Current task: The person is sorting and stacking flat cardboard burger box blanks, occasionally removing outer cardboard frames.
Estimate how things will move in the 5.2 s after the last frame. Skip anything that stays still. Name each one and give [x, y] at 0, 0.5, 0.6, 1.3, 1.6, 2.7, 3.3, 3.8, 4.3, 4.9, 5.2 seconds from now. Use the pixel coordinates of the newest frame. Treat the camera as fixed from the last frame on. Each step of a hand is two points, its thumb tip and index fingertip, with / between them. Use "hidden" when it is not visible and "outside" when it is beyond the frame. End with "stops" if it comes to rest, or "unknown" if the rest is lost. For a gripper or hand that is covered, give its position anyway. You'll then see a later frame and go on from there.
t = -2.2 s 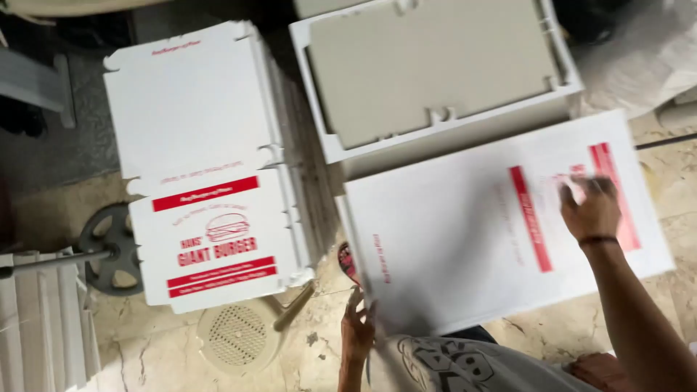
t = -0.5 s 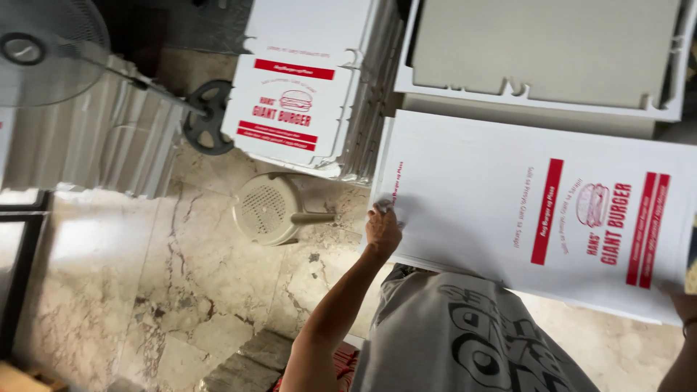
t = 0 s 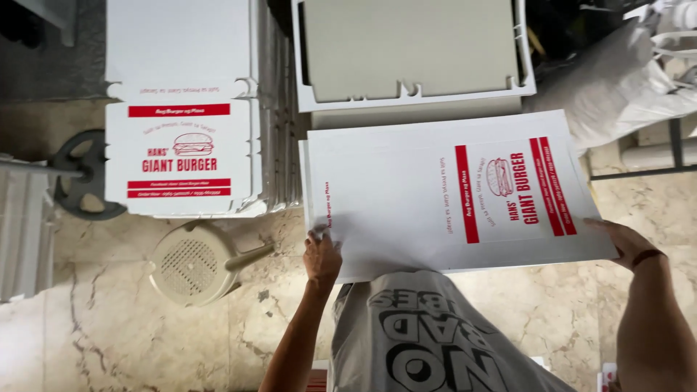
bundle of white printed burger box blanks: [453, 196] [471, 191] [457, 192] [480, 220] [493, 221] [503, 229] [516, 205] [444, 227] [437, 222] [442, 217] [434, 221]
left hand: [340, 242]/[327, 231] [326, 237]/[311, 219] [327, 234]/[315, 225] [348, 227]/[322, 212] [358, 237]/[335, 231] [256, 232]/[287, 226] [258, 196]/[284, 189] [326, 301]/[314, 287] [537, 267]/[520, 222] [519, 256]/[517, 209] [515, 258]/[520, 215]
right hand: [585, 222]/[585, 227] [624, 233]/[619, 230] [596, 238]/[590, 237] [561, 291]/[553, 286] [577, 277]/[574, 276] outside outside [571, 274]/[572, 265] [560, 273]/[542, 272] [554, 307]/[547, 303] [577, 276]/[566, 286]

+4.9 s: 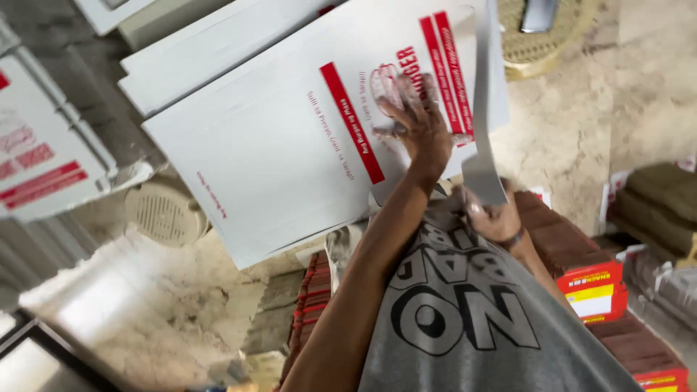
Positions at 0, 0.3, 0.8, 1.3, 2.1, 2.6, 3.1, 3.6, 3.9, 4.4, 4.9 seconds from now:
bundle of white printed burger box blanks: [332, 125] [331, 130] [331, 123] [331, 126] [340, 127] [345, 129] [335, 128] [350, 119] [351, 116] [348, 113] [339, 106]
left hand: [443, 141]/[427, 83] [438, 145]/[434, 89] [421, 105]/[443, 40] [418, 98]/[439, 42] [409, 88]/[421, 28] [418, 86]/[423, 32] [370, 191]/[392, 175] [396, 197]/[410, 176] [395, 211]/[414, 177] [369, 167]/[395, 158] [368, 177]/[392, 137]
right hand: [470, 203]/[468, 196] [501, 157]/[495, 168] [471, 76]/[497, 100] [455, 15]/[475, 43] outside outside [444, 207]/[436, 206] [393, 195]/[395, 194] [391, 192]/[395, 190] [392, 191]/[399, 189] [387, 178]/[387, 179]

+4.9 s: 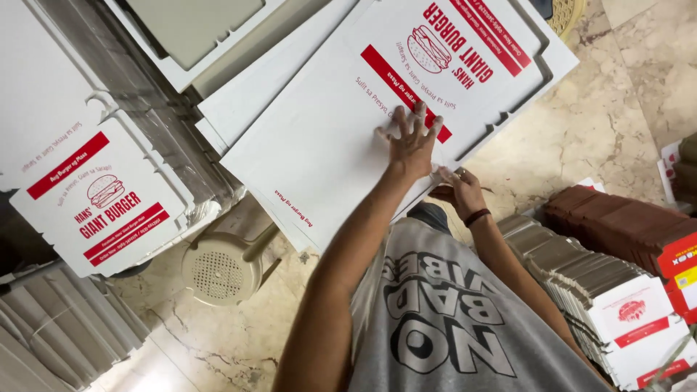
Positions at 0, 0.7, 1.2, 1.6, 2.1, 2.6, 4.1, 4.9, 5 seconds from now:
bundle of white printed burger box blanks: [383, 107] [389, 107] [396, 105] [397, 109] [383, 145] [377, 154] [369, 148] [400, 117] [404, 119]
left hand: [427, 163]/[442, 119] [424, 166]/[437, 125] [419, 171]/[444, 124] [436, 148]/[443, 116] [360, 244]/[365, 199] [351, 241]/[365, 196] [325, 212]/[348, 173] [368, 48]/[350, 42] [372, 53]/[358, 37]
right hand: [443, 163]/[442, 169] [439, 160]/[448, 192] [447, 159]/[454, 182] [455, 164]/[454, 177] [394, 238]/[394, 238] [371, 259]/[377, 268] [328, 291]/[332, 310] [418, 180]/[424, 179] [419, 180]/[424, 179]

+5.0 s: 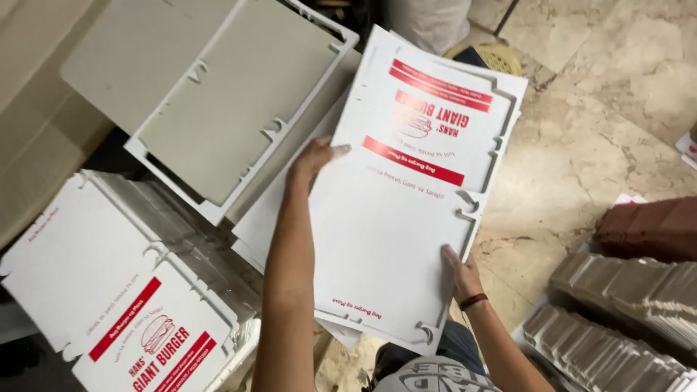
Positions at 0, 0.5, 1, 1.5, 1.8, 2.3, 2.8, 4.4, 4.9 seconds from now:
bundle of white printed burger box blanks: [405, 194] [434, 159] [333, 158] [375, 201] [374, 203] [369, 199] [366, 211] [368, 203] [365, 210]
left hand: [357, 149]/[344, 144] [319, 191]/[323, 170] [328, 300]/[320, 277] [422, 284]/[388, 275] [427, 292]/[434, 288] [464, 193]/[450, 170] [488, 155]/[467, 129] [479, 165]/[468, 135] [396, 181]/[383, 179]
right hand: [442, 244]/[449, 243] [500, 231]/[495, 230] [369, 72]/[380, 52] [355, 132]/[334, 120] [501, 97]/[513, 104] [500, 147]/[499, 144] [495, 149]/[515, 146] [498, 167]/[502, 176] [446, 156]/[437, 166]

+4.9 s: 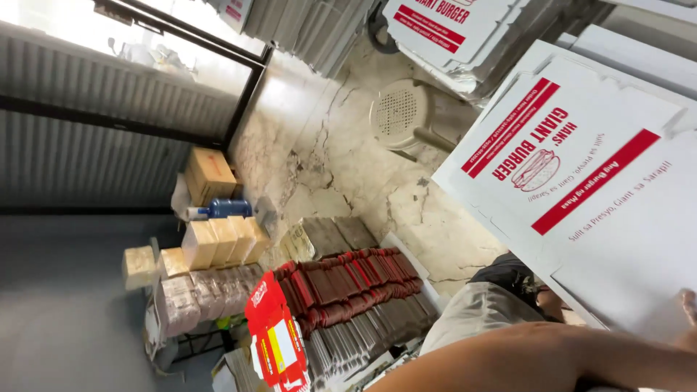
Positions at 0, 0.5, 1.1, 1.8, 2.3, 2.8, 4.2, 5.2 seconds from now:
bundle of white printed burger box blanks: [610, 196] [657, 238] [633, 223] [622, 227] [625, 225] [618, 227] [607, 231] [610, 221]
bunch of white cardboard offcut frames: hidden hidden hidden hidden hidden hidden [603, 225] [630, 213]
left hand: [660, 245]/[667, 227] [589, 282]/[641, 286] [557, 261]/[633, 246] [544, 272]/[612, 242] [544, 254]/[618, 243] [528, 237]/[583, 254] [546, 225]/[607, 219] [449, 167]/[458, 158]
right hand: outside/[681, 311] outside/[616, 388] [569, 276]/[541, 286] [552, 268]/[513, 282] [553, 264]/[516, 277] [542, 260]/[520, 270] [527, 252]/[529, 261] outside

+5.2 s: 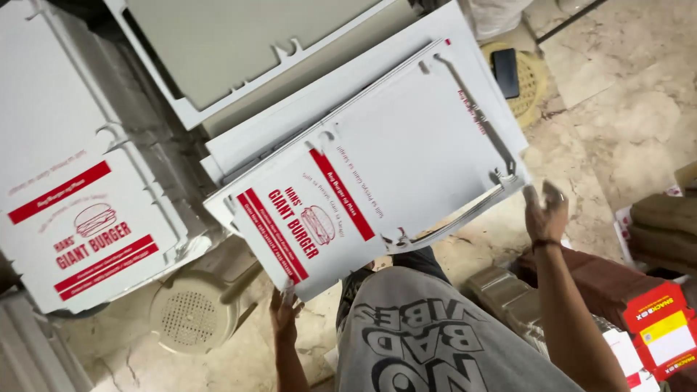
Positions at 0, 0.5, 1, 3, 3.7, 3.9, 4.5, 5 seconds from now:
bundle of white printed burger box blanks: [365, 180] [360, 184] [404, 173] [366, 167] stops
bunch of white cardboard offcut frames: [368, 172] [358, 176] [386, 170] [353, 83] [364, 145] [357, 151] [368, 149] [377, 149]
left hand: [291, 285]/[284, 274] [262, 296]/[269, 290] [287, 269]/[283, 252] [176, 226]/[185, 234] [305, 276]/[292, 246] [294, 279]/[301, 255] [291, 267]/[297, 250] [302, 277]/[301, 251]
right hand: [523, 183]/[538, 186] [497, 172]/[498, 164] [528, 198]/[532, 201] [557, 13]/[544, 7] [515, 151]/[508, 134] [516, 143]/[506, 129] [506, 159]/[488, 147] [506, 160]/[496, 154]

